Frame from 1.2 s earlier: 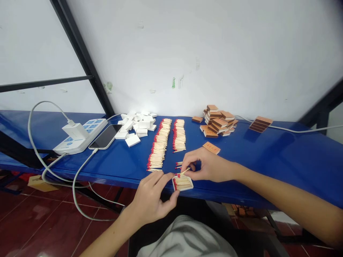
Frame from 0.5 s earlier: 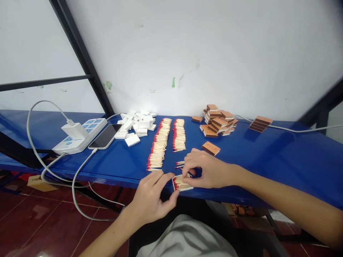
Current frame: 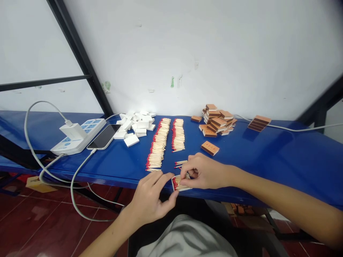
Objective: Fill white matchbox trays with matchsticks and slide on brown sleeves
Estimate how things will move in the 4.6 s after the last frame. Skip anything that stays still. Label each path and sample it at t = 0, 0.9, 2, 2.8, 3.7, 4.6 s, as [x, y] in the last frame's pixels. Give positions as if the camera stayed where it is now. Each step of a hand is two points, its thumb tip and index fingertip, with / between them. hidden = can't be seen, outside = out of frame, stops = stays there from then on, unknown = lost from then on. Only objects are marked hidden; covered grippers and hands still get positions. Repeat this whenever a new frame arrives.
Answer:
small bunch of matchsticks: [180, 164] [180, 165] [180, 164] [181, 164] [180, 179] [182, 177]
right hand: [182, 184]/[185, 186] [186, 172]/[190, 173] [181, 166]/[178, 167] [183, 164]/[186, 167] [181, 179]/[186, 179] [185, 181]/[184, 181]

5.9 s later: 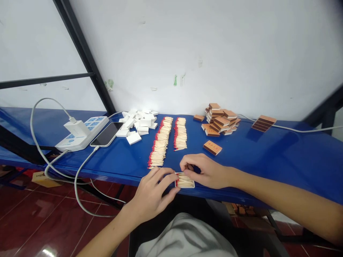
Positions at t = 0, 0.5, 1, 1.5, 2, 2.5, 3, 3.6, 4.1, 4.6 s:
right hand: [186, 173]/[186, 175] [187, 179]/[185, 176] [185, 166]/[183, 165] [188, 156]/[180, 150] [188, 156]/[182, 153] [188, 156]/[181, 154] [188, 156]/[181, 152] [187, 157]/[181, 156] [187, 157]/[180, 152] [190, 155]/[180, 153]

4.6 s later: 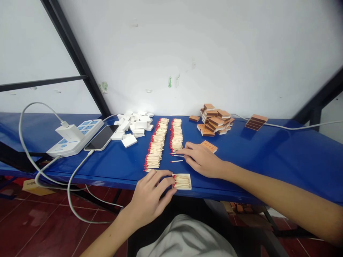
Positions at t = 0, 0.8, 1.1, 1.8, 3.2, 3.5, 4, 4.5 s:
right hand: [186, 156]/[176, 154] [187, 156]/[176, 153] [187, 156]/[176, 153] [187, 156]/[177, 155] [185, 160]/[169, 158] [185, 159]/[172, 158] stops

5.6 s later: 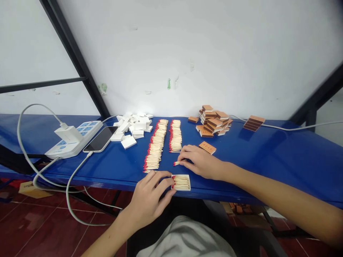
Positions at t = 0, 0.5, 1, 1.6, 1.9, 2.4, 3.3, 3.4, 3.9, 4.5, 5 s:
small bunch of matchsticks: [179, 163] [182, 161] [183, 160] [184, 161] [181, 168] [180, 177] [179, 178] hidden hidden hidden hidden
right hand: [180, 163]/[178, 165] [182, 162]/[183, 165] [184, 161]/[186, 163] [184, 162]/[188, 164] [182, 171]/[184, 172] [181, 180]/[180, 182] [190, 174]/[186, 175] [189, 175]/[185, 176] [187, 176]/[184, 178] [186, 175]/[183, 177] [183, 178]/[184, 180]

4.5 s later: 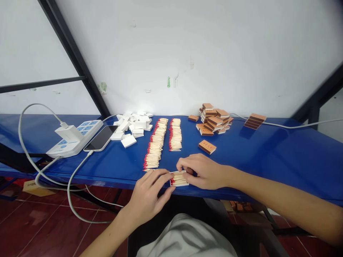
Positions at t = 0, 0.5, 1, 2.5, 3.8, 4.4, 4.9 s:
brown matchbox sleeve: [207, 147] [207, 147] [207, 147] hidden [193, 172] [189, 173] [182, 178]
right hand: [185, 174]/[183, 176] [182, 177]/[183, 178] [183, 179]/[188, 182] [194, 148]/[193, 144] [195, 181]/[182, 171] [192, 180]/[184, 172] [184, 187]/[178, 177]

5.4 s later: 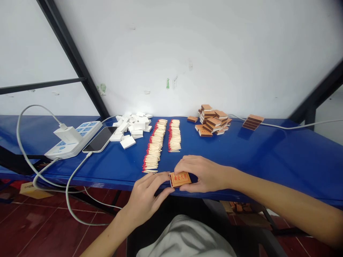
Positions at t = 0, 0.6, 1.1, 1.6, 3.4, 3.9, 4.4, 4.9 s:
brown matchbox sleeve: [181, 179] [180, 180] [180, 180] [180, 179] [235, 105] [261, 111] stops
right hand: [182, 189]/[176, 178] [181, 189]/[176, 182] [181, 189]/[176, 182] [181, 189]/[176, 182] [230, 112]/[227, 104] [253, 114]/[255, 112] [251, 108]/[249, 103] [215, 128]/[209, 122]

